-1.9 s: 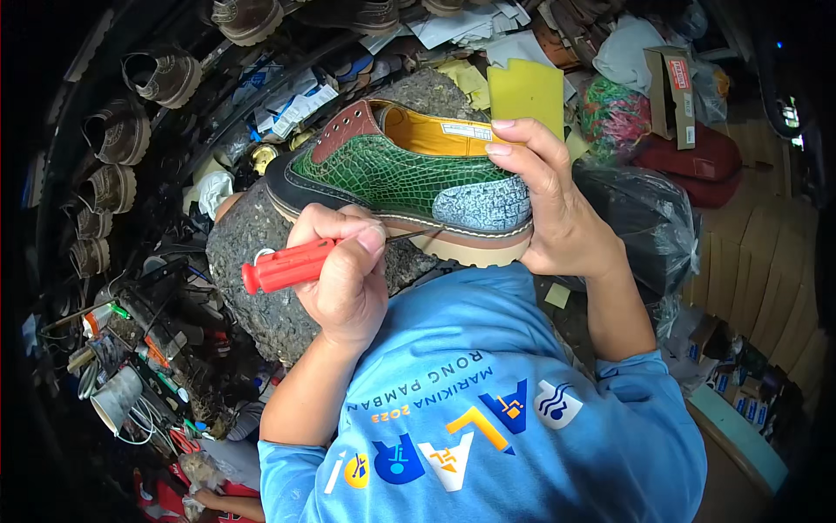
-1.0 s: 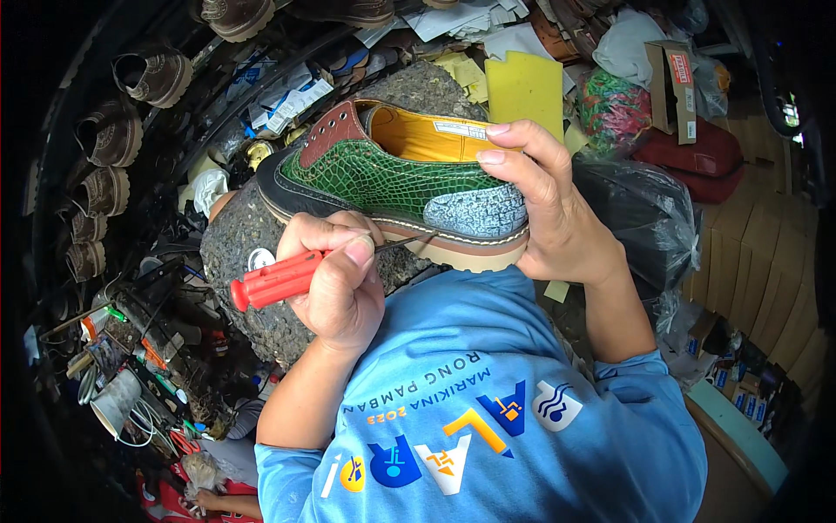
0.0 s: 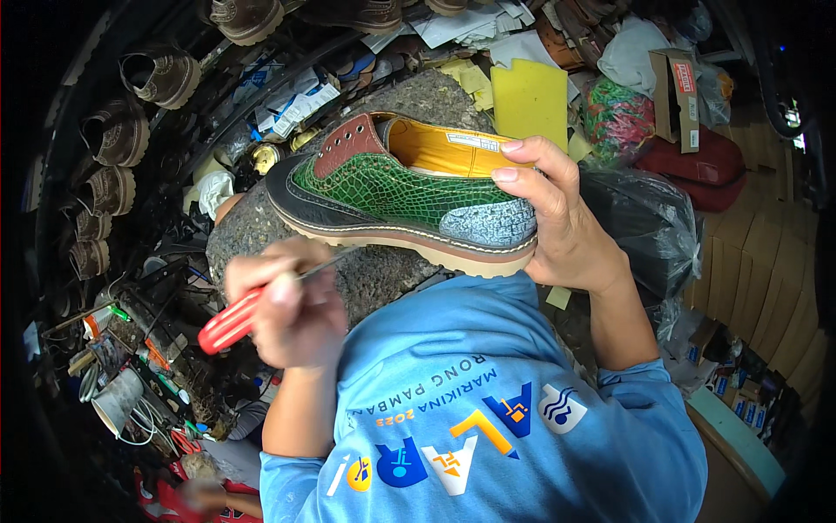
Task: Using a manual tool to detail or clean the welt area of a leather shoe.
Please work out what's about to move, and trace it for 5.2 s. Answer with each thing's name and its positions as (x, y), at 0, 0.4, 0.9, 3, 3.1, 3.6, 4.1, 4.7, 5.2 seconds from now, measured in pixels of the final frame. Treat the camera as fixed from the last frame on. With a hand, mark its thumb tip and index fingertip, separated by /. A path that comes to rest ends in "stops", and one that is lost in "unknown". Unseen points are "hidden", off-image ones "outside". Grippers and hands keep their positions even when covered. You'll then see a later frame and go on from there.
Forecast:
green, black and blue leather shoe: (405, 197) (401, 183) (380, 182) (379, 173) (378, 171) (372, 180) (373, 196) stops
red-handled screwdriver: (255, 309) (236, 324) (237, 318) (214, 315) (231, 311) (205, 336) (289, 296) (320, 322) (299, 303)
left hand: (278, 281)/(287, 276) (248, 291)/(245, 292) (247, 284)/(243, 281) (228, 281)/(229, 290) (243, 281)/(243, 286) (222, 299)/(225, 300) (334, 262)/(327, 271) (368, 279)/(353, 281) (344, 269)/(333, 270)
right hand: (514, 229)/(502, 181) (500, 279)/(518, 163) (482, 262)/(512, 144) (472, 248)/(498, 127) (469, 248)/(499, 120) (463, 253)/(486, 132) (455, 265)/(470, 158) (456, 266)/(472, 168) (454, 269)/(473, 167)

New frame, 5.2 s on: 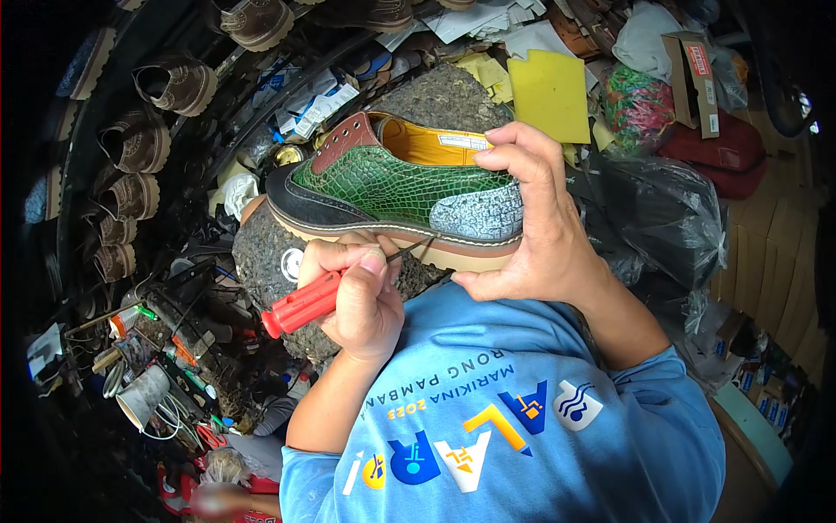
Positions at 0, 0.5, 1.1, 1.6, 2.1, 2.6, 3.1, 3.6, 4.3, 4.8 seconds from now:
green, black and blue leather shoe: (397, 194) (397, 193) (397, 192) (386, 186) (385, 193) (398, 193) (401, 191) (404, 189) (401, 182) (405, 168)
red-handled screwdriver: (323, 294) (324, 295) (277, 351) (260, 298) (266, 312) (319, 273) (325, 288) (274, 355) (257, 311) (258, 317)
left hand: (367, 260)/(356, 262) (370, 262)/(356, 264) (313, 303)/(310, 299) (272, 270)/(273, 275) (295, 279)/(299, 283) (365, 246)/(357, 250) (376, 254)/(367, 258) (301, 318)/(293, 310) (267, 280)/(270, 283) (286, 286)/(291, 281)

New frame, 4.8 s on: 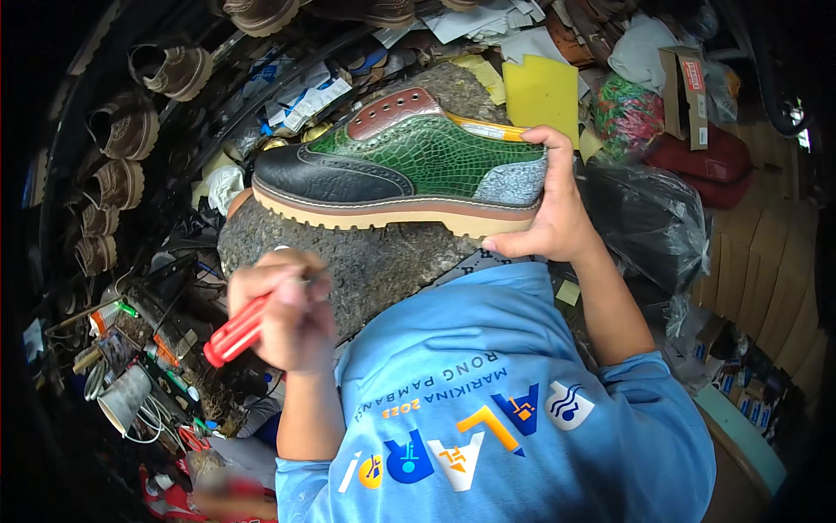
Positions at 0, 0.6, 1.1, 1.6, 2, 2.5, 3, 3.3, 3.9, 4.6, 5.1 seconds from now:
green, black and blue leather shoe: (405, 166) (430, 174) (436, 171) (433, 171) (431, 169) (431, 167) (406, 166) (403, 169) (411, 168) (438, 177) (439, 177)
red-handled screwdriver: (252, 319) (382, 241) (392, 249) (382, 246) (385, 248) (366, 243) (228, 314) (242, 303) (318, 271) (388, 242) (375, 246)
left hand: (283, 285)/(287, 281) (429, 216)/(427, 220) (439, 219)/(433, 222) (428, 216)/(422, 221) (431, 222)/(424, 224) (406, 224)/(400, 217) (243, 283)/(245, 286) (254, 273)/(257, 276) (369, 241)/(366, 242) (432, 218)/(427, 225) (421, 218)/(411, 228)
right hand: (493, 239)/(526, 134) (490, 238)/(524, 147) (491, 238)/(527, 143) (490, 239)/(526, 144) (487, 244)/(525, 139) (486, 244)/(525, 138) (499, 243)/(533, 136) (499, 239)/(532, 135) (487, 247)/(524, 142) (489, 239)/(527, 153) (489, 237)/(528, 153)

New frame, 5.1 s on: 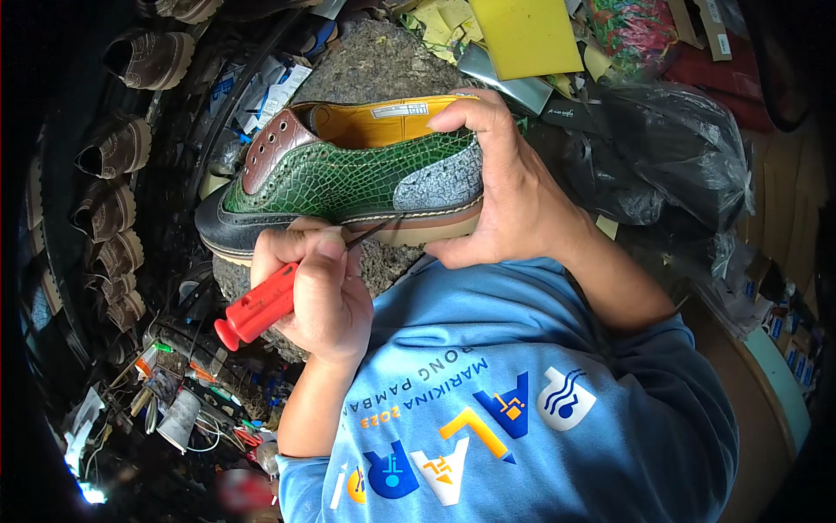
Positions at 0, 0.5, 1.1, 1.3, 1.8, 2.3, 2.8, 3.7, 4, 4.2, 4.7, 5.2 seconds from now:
green, black and blue leather shoe: (346, 179) (349, 181) (342, 173) (341, 172) (342, 154) (338, 161) (333, 154) (345, 149) stops
red-handled screwdriver: (278, 293) (286, 278) (256, 342) (212, 386) (238, 326) (246, 317) (263, 308) (312, 283) (313, 280) (315, 278) (305, 278) (316, 274)
left hand: (322, 245)/(318, 256) (332, 232)/(331, 244) (297, 284)/(295, 291) (208, 351)/(223, 350) (243, 293)/(247, 297) (250, 289)/(252, 289) (308, 263)/(303, 255) (358, 223)/(343, 219) (364, 219)/(348, 217) (366, 218)/(350, 216) (356, 217)/(344, 220) (367, 211)/(353, 212)
right hand: (443, 222)/(447, 114) (440, 224)/(450, 118) (446, 225)/(449, 114) (451, 209)/(452, 110) (454, 162)/(458, 98) (447, 168)/(454, 81) (432, 174)/(446, 89) (434, 166)/(452, 97) (434, 167)/(451, 95) (433, 167)/(451, 93) (424, 174)/(450, 90) (432, 161)/(451, 91)

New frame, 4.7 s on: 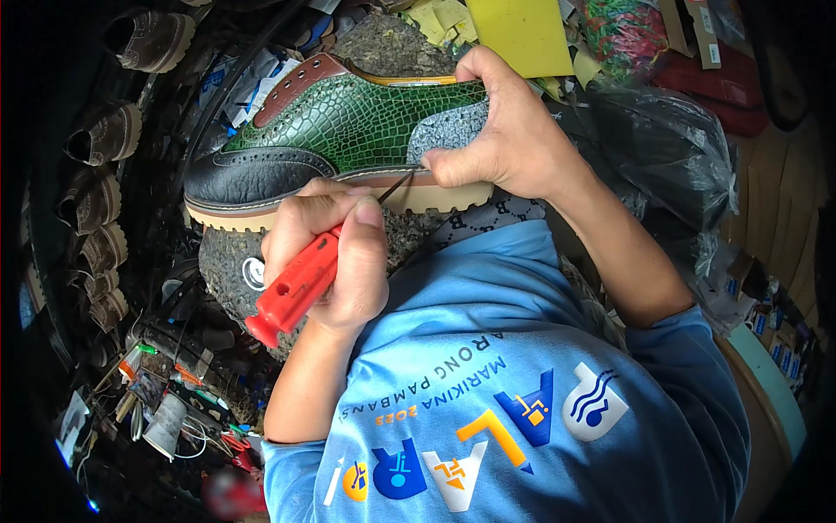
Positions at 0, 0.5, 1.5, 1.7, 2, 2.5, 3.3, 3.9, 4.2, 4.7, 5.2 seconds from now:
green, black and blue leather shoe: (349, 136) (348, 136) (347, 140) (347, 142) (349, 143) (350, 143) (334, 164) (346, 195) (352, 191) stops
red-handled screwdriver: (312, 268) (324, 264) (295, 252) (297, 245) (362, 280) (281, 405) (232, 321) (287, 294) (293, 288) (302, 290) (305, 290)
left hand: (367, 205)/(354, 207) (379, 199)/(365, 199) (351, 193)/(347, 206) (359, 189)/(353, 204) (406, 207)/(395, 222) (287, 347)/(273, 343) (233, 290)/(237, 290) (330, 251)/(328, 260) (338, 245)/(336, 254) (348, 237)/(346, 255) (347, 234)/(344, 251)
right hand: (431, 166)/(457, 86) (439, 154)/(459, 86) (436, 163)/(459, 93) (436, 163)/(459, 93) (432, 171)/(459, 92) (442, 168)/(466, 83) (447, 230)/(462, 93) (442, 242)/(442, 147) (441, 239)/(444, 144) (437, 232)/(436, 157) (436, 229)/(441, 155)

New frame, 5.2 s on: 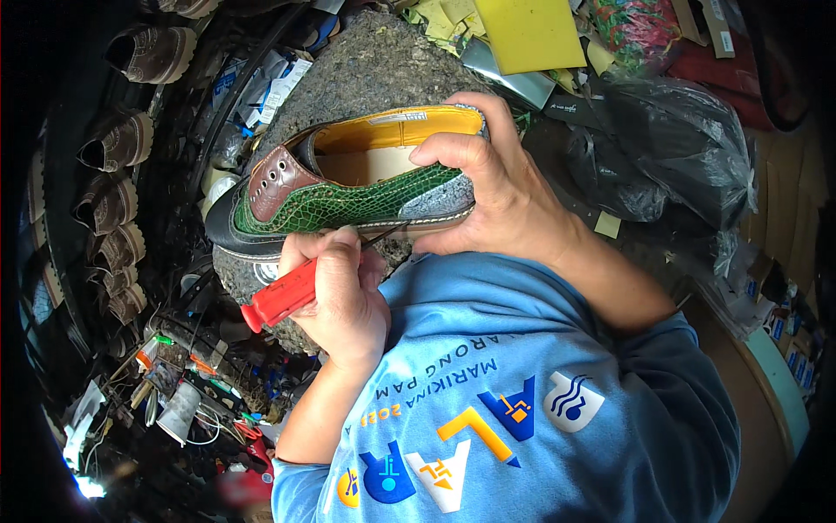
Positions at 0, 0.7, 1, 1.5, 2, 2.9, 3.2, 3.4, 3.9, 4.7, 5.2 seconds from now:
green, black and blue leather shoe: (347, 194) (342, 188) (345, 186) (345, 185) (344, 175) (327, 163) (330, 161) (332, 158) (334, 144) (341, 137) (342, 135)
red-handled screwdriver: (299, 286) (286, 282) (285, 276) (289, 275) (319, 343) (240, 334) (246, 319) (242, 314) (263, 284) (296, 271) (292, 268)
left hand: (339, 234)/(337, 250) (313, 240)/(322, 249) (323, 230)/(324, 249) (331, 228)/(333, 242) (363, 268)/(351, 266) (240, 299)/(244, 303) (246, 285)/(251, 290) (242, 283)/(248, 286) (308, 246)/(299, 237) (345, 209)/(333, 208) (341, 204)/(329, 203)
right hand: (432, 226)/(424, 154) (430, 229)/(424, 144) (430, 226)/(425, 141) (430, 221)/(428, 138) (429, 223)/(430, 135) (437, 220)/(451, 93) (433, 222)/(456, 83) (436, 218)/(458, 78) (424, 227)/(445, 165) (434, 199)/(428, 169) (430, 195)/(438, 161)

